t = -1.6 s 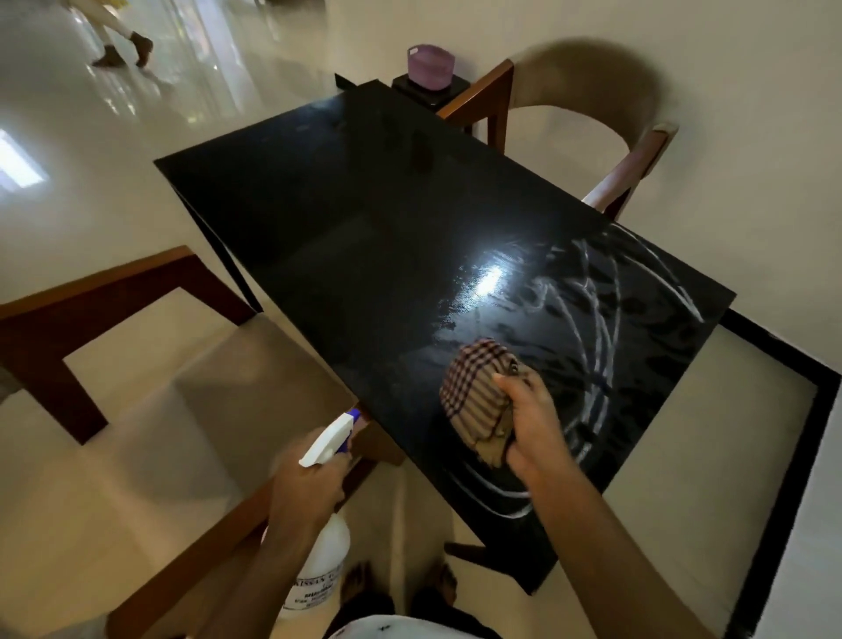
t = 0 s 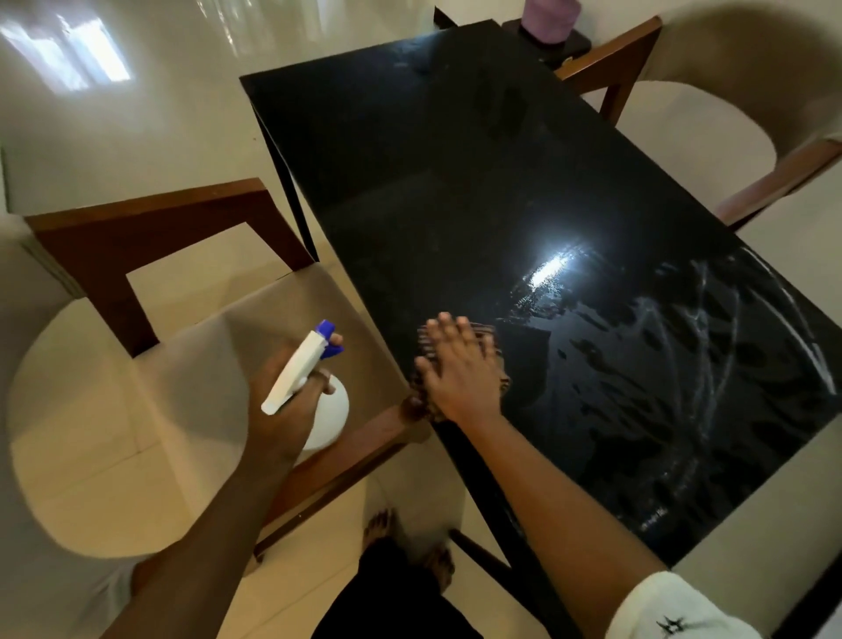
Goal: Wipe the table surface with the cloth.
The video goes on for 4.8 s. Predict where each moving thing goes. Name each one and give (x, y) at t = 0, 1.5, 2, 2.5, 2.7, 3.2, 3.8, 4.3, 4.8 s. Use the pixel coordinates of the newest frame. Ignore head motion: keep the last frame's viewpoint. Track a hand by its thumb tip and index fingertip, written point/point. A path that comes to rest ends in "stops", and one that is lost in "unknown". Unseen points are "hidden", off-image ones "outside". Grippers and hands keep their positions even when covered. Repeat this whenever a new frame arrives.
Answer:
white spray bottle with blue nozzle: (313, 395) (378, 340) (412, 309) (440, 300) (446, 308) (459, 309) (458, 309) (454, 313) (450, 315)
brown checkered cloth: (459, 369) (535, 370) (598, 326) (568, 349) (615, 335) (509, 408) (524, 394) (582, 350) (538, 374)
left hand: (317, 368)/(309, 358) (387, 312)/(381, 288) (422, 278)/(415, 250) (457, 274)/(453, 244) (464, 282)/(460, 252) (480, 283)/(484, 260) (474, 279)/(481, 260) (469, 283)/(469, 265) (470, 284)/(466, 262)
right hand: (423, 356)/(436, 319) (492, 378)/(512, 338) (569, 322)/(595, 296) (543, 358)/(558, 323) (583, 333)/(610, 304) (476, 437)/(487, 393) (487, 404)/(509, 361) (541, 340)/(580, 315) (504, 364)/(548, 334)

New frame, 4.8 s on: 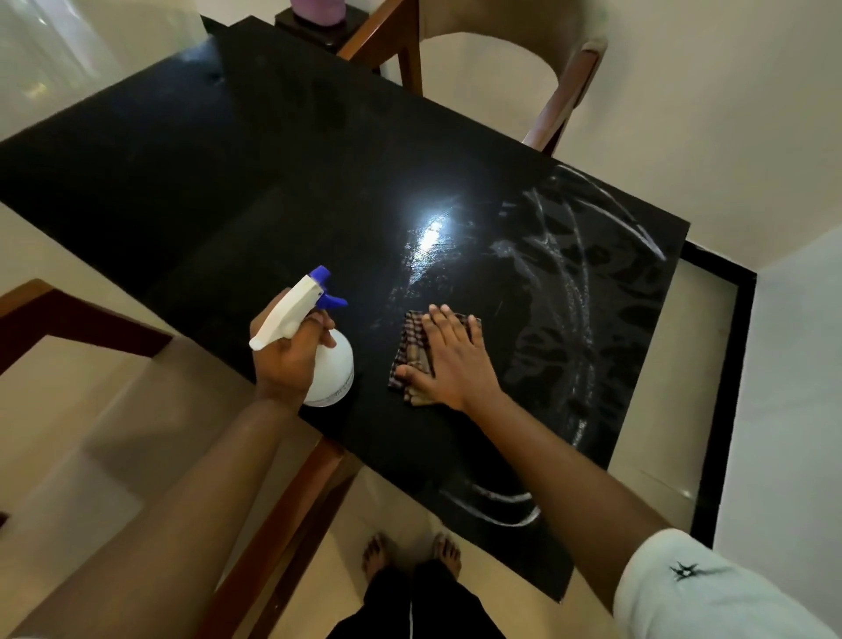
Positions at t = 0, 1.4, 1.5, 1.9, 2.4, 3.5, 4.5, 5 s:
white spray bottle with blue nozzle: (313, 347) (415, 280) (428, 275) (459, 258) (443, 259) (436, 263) (435, 267) (393, 514)
brown checkered cloth: (434, 356) (498, 299) (516, 254) (522, 278) (537, 206) (566, 176) (524, 242) (467, 372)
left hand: (318, 307)/(307, 285) (429, 238)/(435, 212) (436, 235)/(445, 209) (463, 223)/(471, 193) (441, 215)/(434, 179) (436, 220)/(418, 198) (430, 228)/(421, 193) (361, 458)/(362, 448)
right hand: (398, 363)/(429, 313) (492, 324)/(466, 286) (507, 270)/(488, 239) (505, 302)/(487, 263) (506, 214)/(510, 182) (543, 173)/(558, 151) (487, 259)/(506, 209) (435, 396)/(431, 342)

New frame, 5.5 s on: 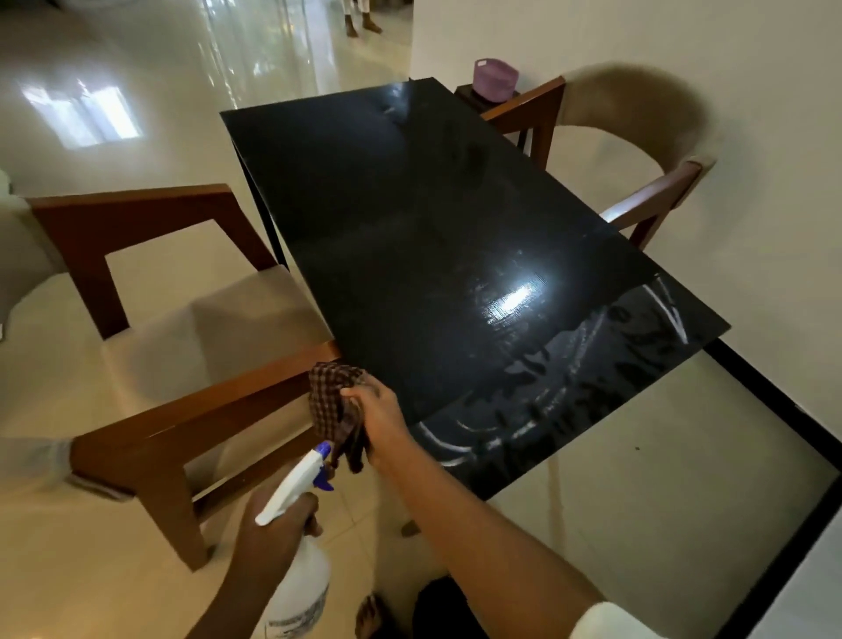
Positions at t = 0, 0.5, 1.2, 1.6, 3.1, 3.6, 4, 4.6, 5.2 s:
white spray bottle with blue nozzle: (296, 553) (332, 571) (303, 580) (328, 561) (354, 517) (368, 495) (380, 475) (451, 396) (595, 341)
brown checkered cloth: (338, 411) (630, 432) (430, 467) (436, 481) (495, 437) (512, 430) (579, 380) (623, 375) (769, 400)
left hand: (307, 498)/(315, 495) (385, 506)/(387, 505) (334, 519)/(350, 505) (351, 509)/(364, 480) (376, 466)/(374, 440) (386, 447)/(387, 421) (400, 429)/(406, 403) (480, 357)/(493, 334) (646, 318)/(644, 317)
right hand: (344, 394)/(342, 377) (644, 422)/(637, 396) (409, 482)/(401, 435) (407, 508)/(407, 446) (477, 451)/(467, 411) (483, 453)/(478, 408) (543, 373)/(565, 344) (604, 385)/(618, 353) (772, 395)/(779, 389)

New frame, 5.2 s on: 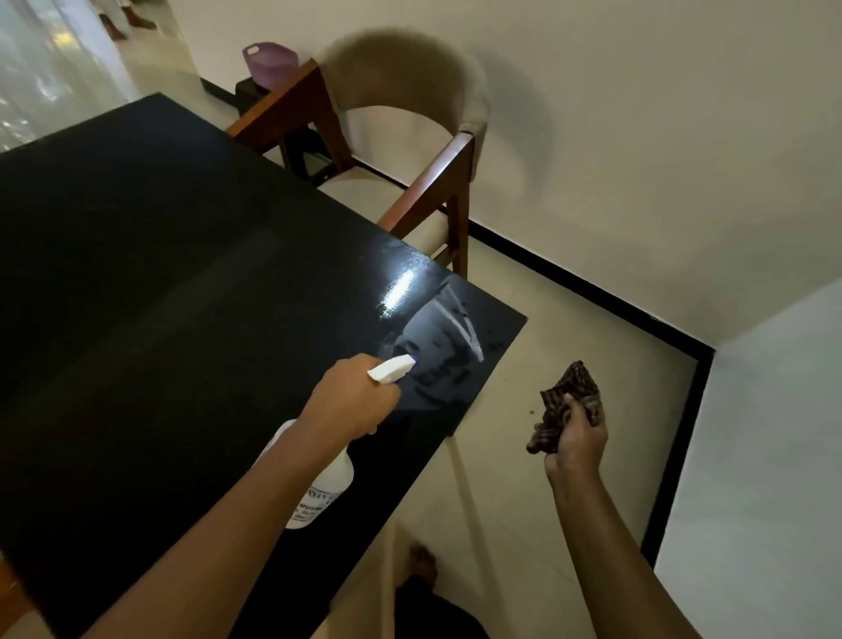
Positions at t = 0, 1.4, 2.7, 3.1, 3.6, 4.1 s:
white spray bottle with blue nozzle: (326, 451) (216, 425) (341, 346) (342, 348) (337, 342) (329, 312)
brown checkered cloth: (564, 407) (345, 448) (430, 323) (435, 370) (460, 353) (415, 264)
left hand: (389, 388)/(385, 389) (221, 399)/(224, 355) (341, 322)/(349, 284) (346, 324)/(348, 296) (339, 310)/(339, 285) (321, 272)/(322, 245)
right hand: (565, 400)/(570, 391) (317, 493)/(306, 440) (416, 340)/(403, 304) (426, 402)/(404, 361) (442, 383)/(427, 340) (403, 281)/(388, 251)

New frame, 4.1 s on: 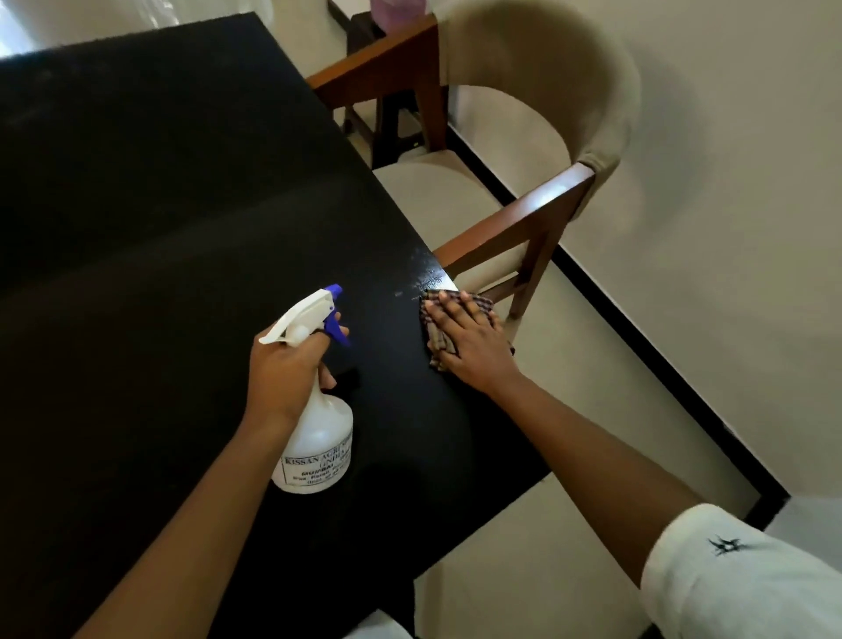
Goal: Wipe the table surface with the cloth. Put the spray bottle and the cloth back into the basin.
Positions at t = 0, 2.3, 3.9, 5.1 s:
white spray bottle with blue nozzle: (312, 403) outside (609, 101) (514, 20)
brown checkered cloth: (459, 328) outside (613, 67) outside
left hand: (325, 336)/(332, 312) outside (587, 75)/(564, 60) (502, 6)/(494, 15)
right hand: (437, 344)/(432, 300) outside (638, 60)/(575, 68) outside

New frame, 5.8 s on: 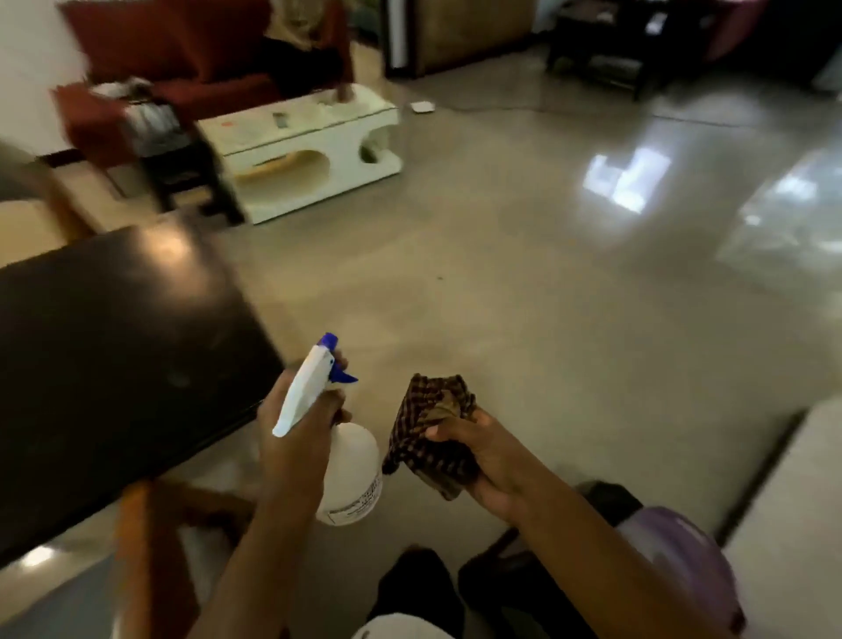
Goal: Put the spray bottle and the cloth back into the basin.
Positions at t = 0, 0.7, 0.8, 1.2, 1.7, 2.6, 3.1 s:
white spray bottle with blue nozzle: (337, 441) (628, 316) (670, 346) (796, 507) (720, 558) (701, 558) (701, 558)
brown checkered cloth: (432, 432) (624, 412) (648, 452) (711, 602) (647, 602) (649, 601) (644, 608)
left hand: (339, 393)/(335, 355) (645, 330)/(683, 307) (692, 362)/(729, 349) (834, 537)/outside (722, 571)/(748, 581) (671, 523)/(699, 549) (674, 537)/(704, 557)
right hand: (417, 438)/(419, 409) (653, 410)/(642, 409) (684, 461)/(669, 451) outside/(727, 622) (657, 607)/(651, 609) (642, 574)/(650, 593) (637, 575)/(632, 598)

